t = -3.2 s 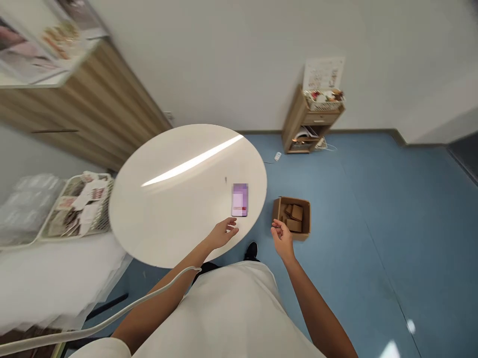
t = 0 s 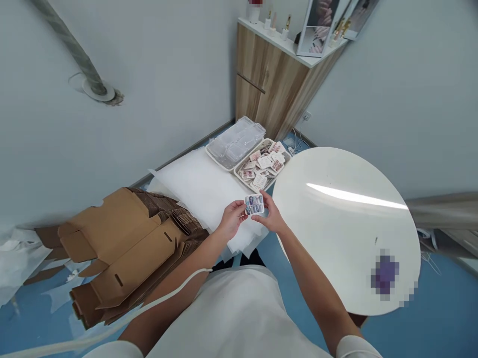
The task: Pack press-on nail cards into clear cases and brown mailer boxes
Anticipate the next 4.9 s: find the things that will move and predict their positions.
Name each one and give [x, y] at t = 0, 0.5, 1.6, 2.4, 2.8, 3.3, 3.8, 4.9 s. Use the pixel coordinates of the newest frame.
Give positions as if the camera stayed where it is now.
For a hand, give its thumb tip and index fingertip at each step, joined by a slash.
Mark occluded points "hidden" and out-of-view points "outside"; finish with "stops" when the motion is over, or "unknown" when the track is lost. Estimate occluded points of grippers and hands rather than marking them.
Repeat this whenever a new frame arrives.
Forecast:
blue press-on nail card: [255, 204] [293, 247] [346, 271] [296, 236] [294, 232] [295, 232] [288, 216] [284, 207]
left hand: [247, 205]/[245, 205] [286, 243]/[283, 240] [342, 269]/[340, 255] [289, 242]/[296, 228] [286, 238]/[292, 224] [286, 243]/[286, 227] [280, 228]/[278, 212] [277, 217]/[275, 203]
right hand: [252, 219]/[261, 191] [304, 257]/[309, 236] [347, 285]/[352, 262] [296, 248]/[302, 234] [294, 243]/[300, 230] [297, 245]/[302, 237] [290, 229]/[295, 221] [287, 221]/[293, 213]

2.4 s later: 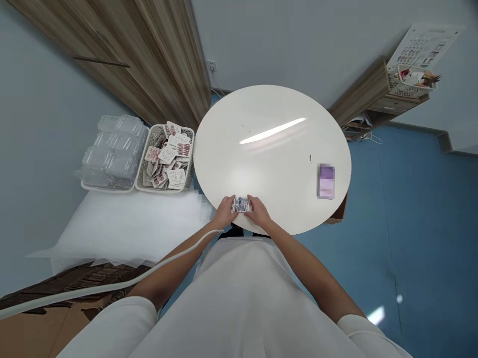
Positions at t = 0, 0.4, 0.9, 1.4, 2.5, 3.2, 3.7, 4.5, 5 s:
blue press-on nail card: [241, 204] [239, 201] [238, 201] [224, 192] [216, 185] stops
left hand: [237, 213]/[238, 197] [234, 211]/[233, 195] [235, 217]/[231, 201] [223, 207]/[217, 193] [215, 199]/[209, 187] [224, 221]/[218, 213] [208, 253]/[204, 241] [149, 228]/[148, 218] [119, 178]/[112, 175]
right hand: [246, 214]/[246, 197] [244, 210]/[244, 194] [243, 212]/[248, 200] [228, 204]/[233, 191] [221, 199]/[227, 185] [244, 218]/[243, 203] [235, 234]/[232, 227] [163, 211]/[163, 205] [129, 167]/[125, 154]

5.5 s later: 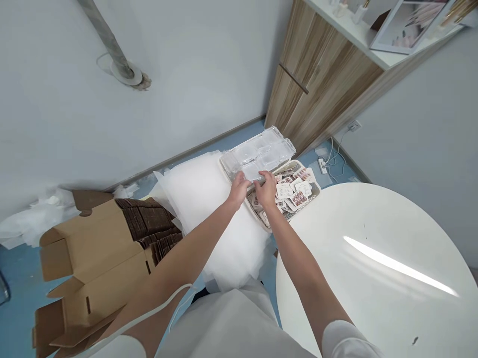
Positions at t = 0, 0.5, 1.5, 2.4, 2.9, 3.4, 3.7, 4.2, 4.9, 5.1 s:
clear hinged plastic case: [252, 173] [237, 218] outside outside outside outside outside outside outside outside
left hand: [250, 182]/[248, 170] [231, 219]/[225, 205] outside outside outside outside outside outside outside outside
right hand: [258, 181]/[259, 172] [250, 230]/[251, 220] outside outside outside outside outside outside outside outside

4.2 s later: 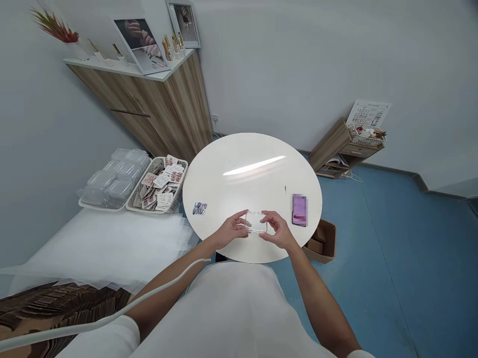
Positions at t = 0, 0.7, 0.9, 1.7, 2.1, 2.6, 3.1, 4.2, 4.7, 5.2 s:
left hand: [248, 233]/[248, 212] [249, 239]/[248, 225] [250, 236]/[249, 223] [247, 232]/[246, 222] [248, 231]/[249, 224] [249, 232]/[247, 218] [244, 234]/[241, 223] [175, 236]/[177, 229] [197, 218]/[196, 207] [201, 224]/[200, 210]
right hand: [261, 236]/[263, 223] [267, 212]/[262, 215] [270, 218]/[268, 214] [257, 231]/[260, 222] [259, 235]/[259, 224] [260, 236]/[260, 221] [259, 236]/[261, 221] [200, 222]/[206, 209] [203, 219]/[208, 206] [209, 222]/[211, 209]

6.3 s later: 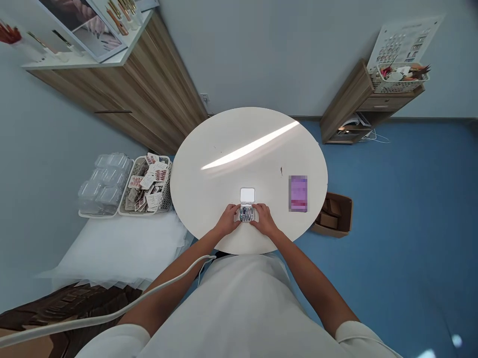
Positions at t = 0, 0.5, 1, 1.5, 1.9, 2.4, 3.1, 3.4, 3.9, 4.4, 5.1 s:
blue press-on nail card: [246, 213] [248, 212] [247, 213] [249, 221] [263, 225] [262, 226] [253, 224] [248, 223] [224, 224] [193, 214] [187, 200]
clear hinged plastic case: [247, 205] [248, 204] [247, 205] [250, 213] [264, 216] [263, 217] [253, 224] [248, 223] [224, 224] [193, 214] [187, 200]
right hand: [252, 223]/[252, 206] [253, 221]/[252, 205] [252, 221]/[255, 207] [261, 215]/[258, 212] [275, 212]/[271, 206] [277, 212]/[270, 207] [260, 226]/[260, 208] [257, 230]/[257, 216] [227, 229]/[233, 219] [193, 219]/[203, 210] [184, 207]/[196, 195]

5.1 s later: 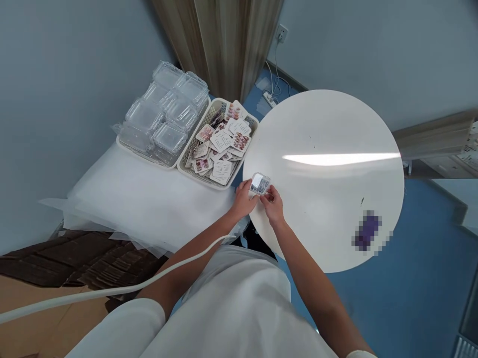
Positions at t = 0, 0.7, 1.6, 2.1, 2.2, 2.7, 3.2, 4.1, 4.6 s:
white foam wrapping sheet: hidden hidden [178, 210] [179, 209] [180, 209] [172, 213] [169, 216] [203, 204] [275, 219]
left hand: [256, 196]/[253, 179] [225, 246]/[218, 233] [191, 224]/[192, 212] [196, 217]/[193, 210] [198, 217]/[191, 210] [187, 216]/[190, 210] [183, 217]/[192, 216] [204, 222]/[188, 212] [258, 230]/[249, 214]
right hand: [261, 196]/[269, 184] [244, 236]/[240, 226] [201, 219]/[196, 208] [199, 217]/[197, 209] [199, 212]/[197, 205] [200, 227]/[186, 216] [180, 217]/[178, 197] [223, 203]/[227, 189] [307, 227]/[315, 223]

